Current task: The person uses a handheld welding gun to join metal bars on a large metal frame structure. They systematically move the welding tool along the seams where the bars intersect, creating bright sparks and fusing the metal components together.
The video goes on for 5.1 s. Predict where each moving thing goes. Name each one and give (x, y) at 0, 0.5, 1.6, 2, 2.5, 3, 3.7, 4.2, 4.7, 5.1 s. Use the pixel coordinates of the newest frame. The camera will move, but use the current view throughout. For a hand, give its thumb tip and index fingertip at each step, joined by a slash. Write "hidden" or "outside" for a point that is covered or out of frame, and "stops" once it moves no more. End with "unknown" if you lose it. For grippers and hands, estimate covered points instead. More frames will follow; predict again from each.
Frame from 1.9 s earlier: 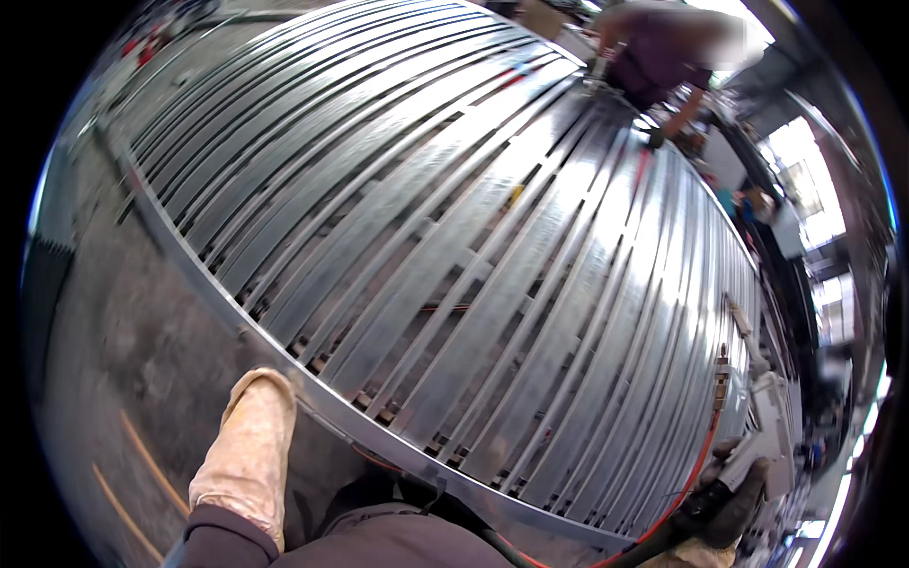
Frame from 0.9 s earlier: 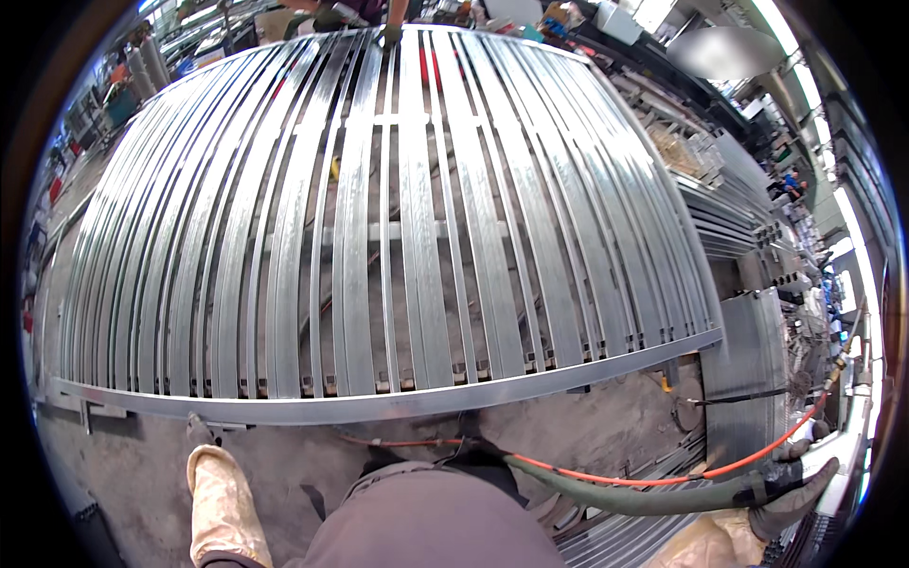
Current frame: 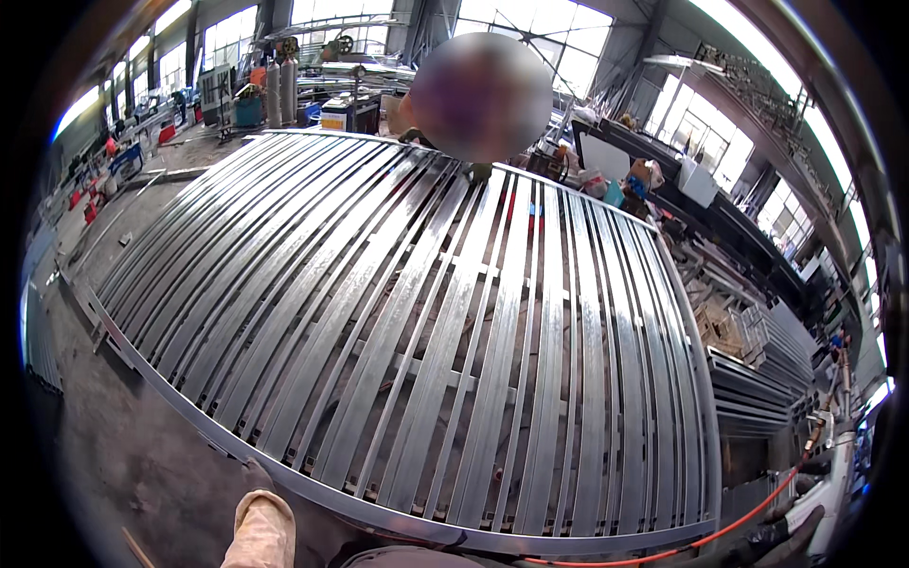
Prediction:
silver handheld welding gun: (838, 469) hidden (287, 388) (285, 398) stops
right hand: (823, 496)/(807, 480) (803, 316)/(761, 308) (294, 393)/(297, 404) (292, 403)/(293, 409) (288, 406)/(289, 414) (287, 407)/(290, 415) (286, 408)/(290, 416) (288, 408)/(292, 417) stops

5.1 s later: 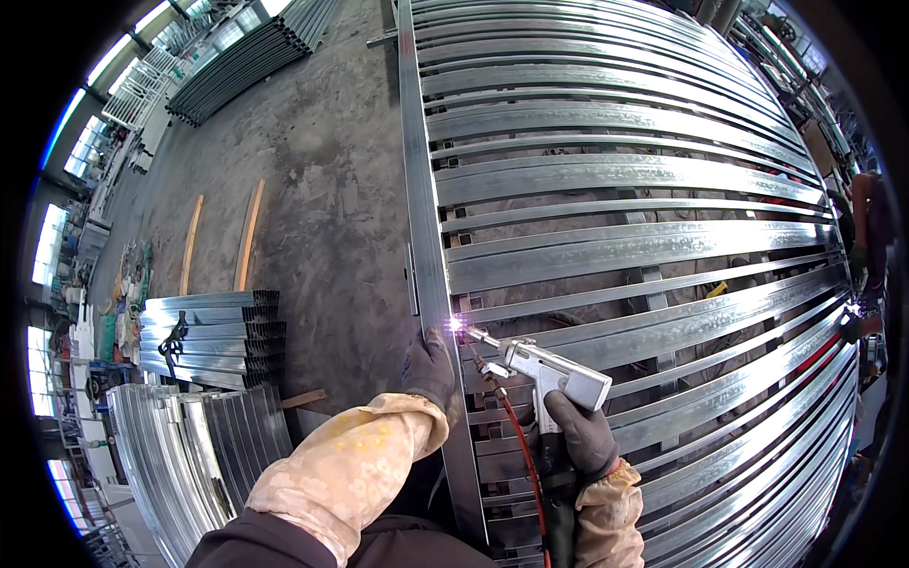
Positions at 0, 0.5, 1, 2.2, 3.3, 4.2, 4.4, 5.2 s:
silver handheld welding gun: (552, 375) (552, 375) (552, 375) (579, 477) (564, 465) (564, 470) (565, 472) (567, 482)
right hand: (551, 399)/(538, 386) (549, 400)/(538, 391) (549, 399)/(538, 390) (578, 506)/(568, 492) (563, 491)/(552, 478) (563, 495)/(551, 486) (562, 497)/(551, 484) (568, 505)/(559, 483)

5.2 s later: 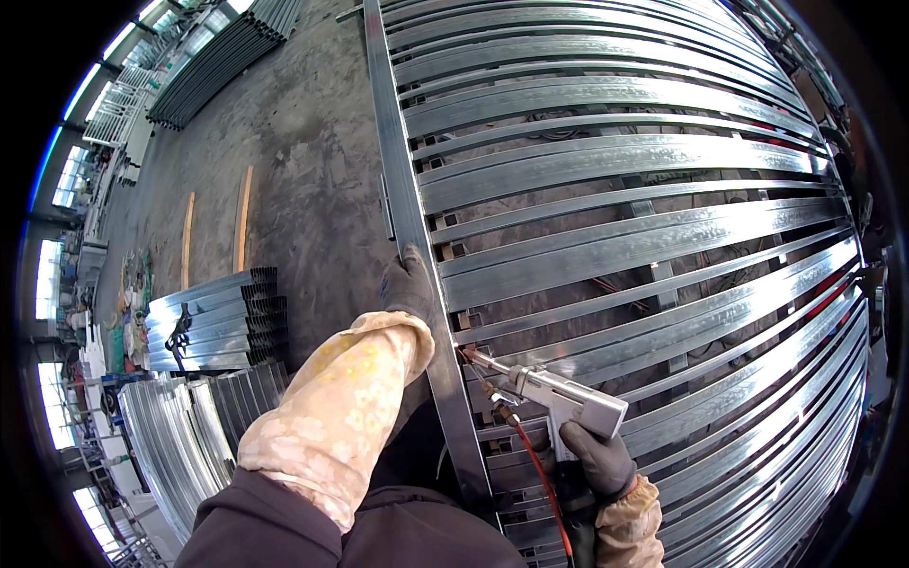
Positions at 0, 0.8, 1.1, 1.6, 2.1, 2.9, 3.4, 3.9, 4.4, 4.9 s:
silver handheld welding gun: (565, 400) (579, 419) (578, 422) (565, 416) (564, 422) (564, 426) (567, 431) (566, 435) (567, 439) (569, 445)
right hand: (568, 426)/(557, 405) (578, 450)/(572, 423) (576, 452)/(569, 423) (562, 447)/(553, 425) (562, 451)/(554, 422) (558, 454)/(550, 424) (565, 459)/(556, 435) (563, 463)/(555, 434) (562, 471)/(553, 444) (563, 472)/(553, 451)

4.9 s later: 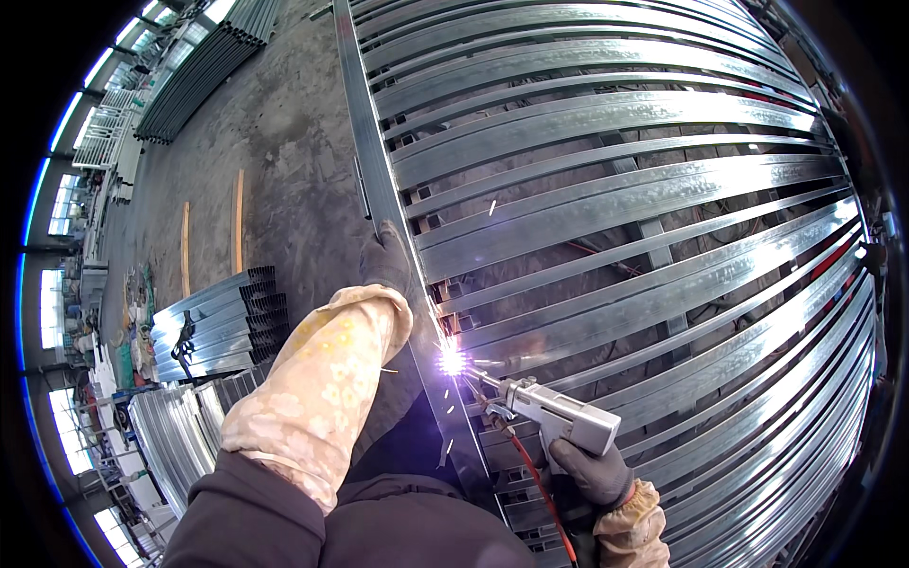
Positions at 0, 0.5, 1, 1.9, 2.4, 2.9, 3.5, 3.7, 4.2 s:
silver handheld welding gun: (560, 416) (560, 423) (563, 428) (563, 439) (576, 447) (554, 394) (548, 397) stops
right hand: (555, 446)/(544, 423) (557, 451)/(547, 424) (558, 457)/(547, 432) (559, 469)/(548, 445) (570, 476)/(564, 440) (548, 431)/(542, 400) (542, 431)/(535, 403) (540, 433)/(532, 408) (540, 433)/(532, 411)

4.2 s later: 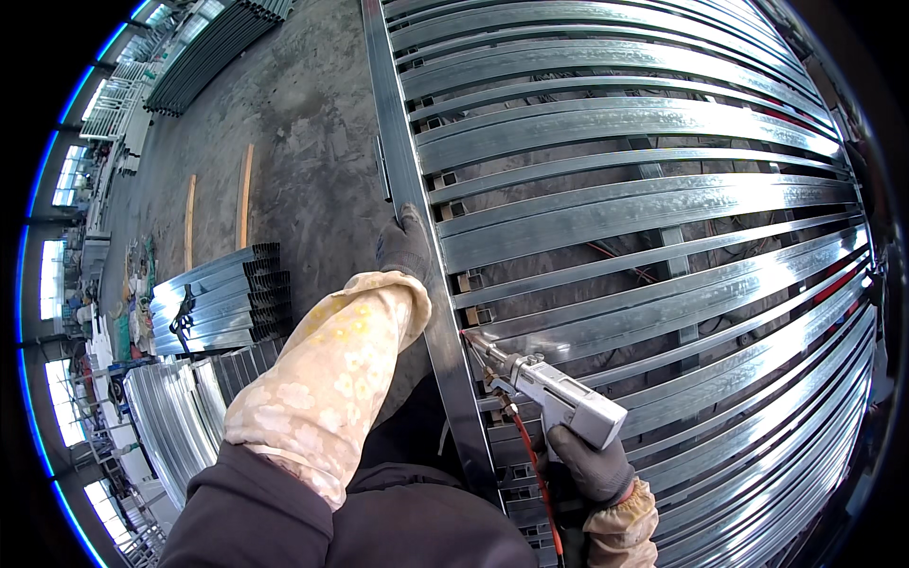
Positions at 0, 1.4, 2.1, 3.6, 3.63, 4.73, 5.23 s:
silver handheld welding gun: (561, 399) (559, 400) (561, 407) (564, 423) (565, 423) (563, 436) (567, 443)
right hand: (553, 434)/(545, 410) (551, 436)/(544, 421) (551, 439)/(544, 422) (553, 457)/(548, 429) (554, 457)/(549, 431) (555, 470)/(548, 454) (555, 478)/(551, 453)

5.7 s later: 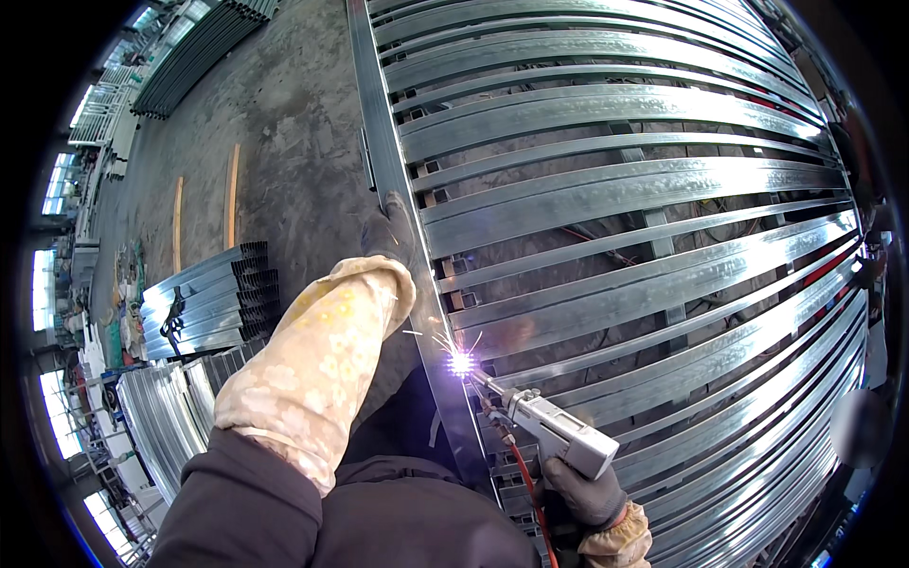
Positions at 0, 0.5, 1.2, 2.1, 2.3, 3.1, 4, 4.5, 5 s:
silver handheld welding gun: (558, 432) (564, 440) (559, 381) (542, 384) (543, 383) (545, 391) (544, 393) (544, 394) (548, 399)
left hand: (391, 191)/(392, 214) (392, 188)/(394, 214) (391, 220)/(392, 223) (490, 391)/(501, 396) (491, 391)/(501, 396) (492, 396)/(504, 393) (491, 396)/(500, 405) stops
right hand: (548, 466)/(543, 434) (554, 472)/(554, 433) (549, 419)/(544, 390) (529, 422)/(525, 398) (531, 421)/(530, 394) (531, 428)/(527, 406) (531, 429)/(528, 405) (532, 434)/(534, 401) (534, 439)/(534, 407)

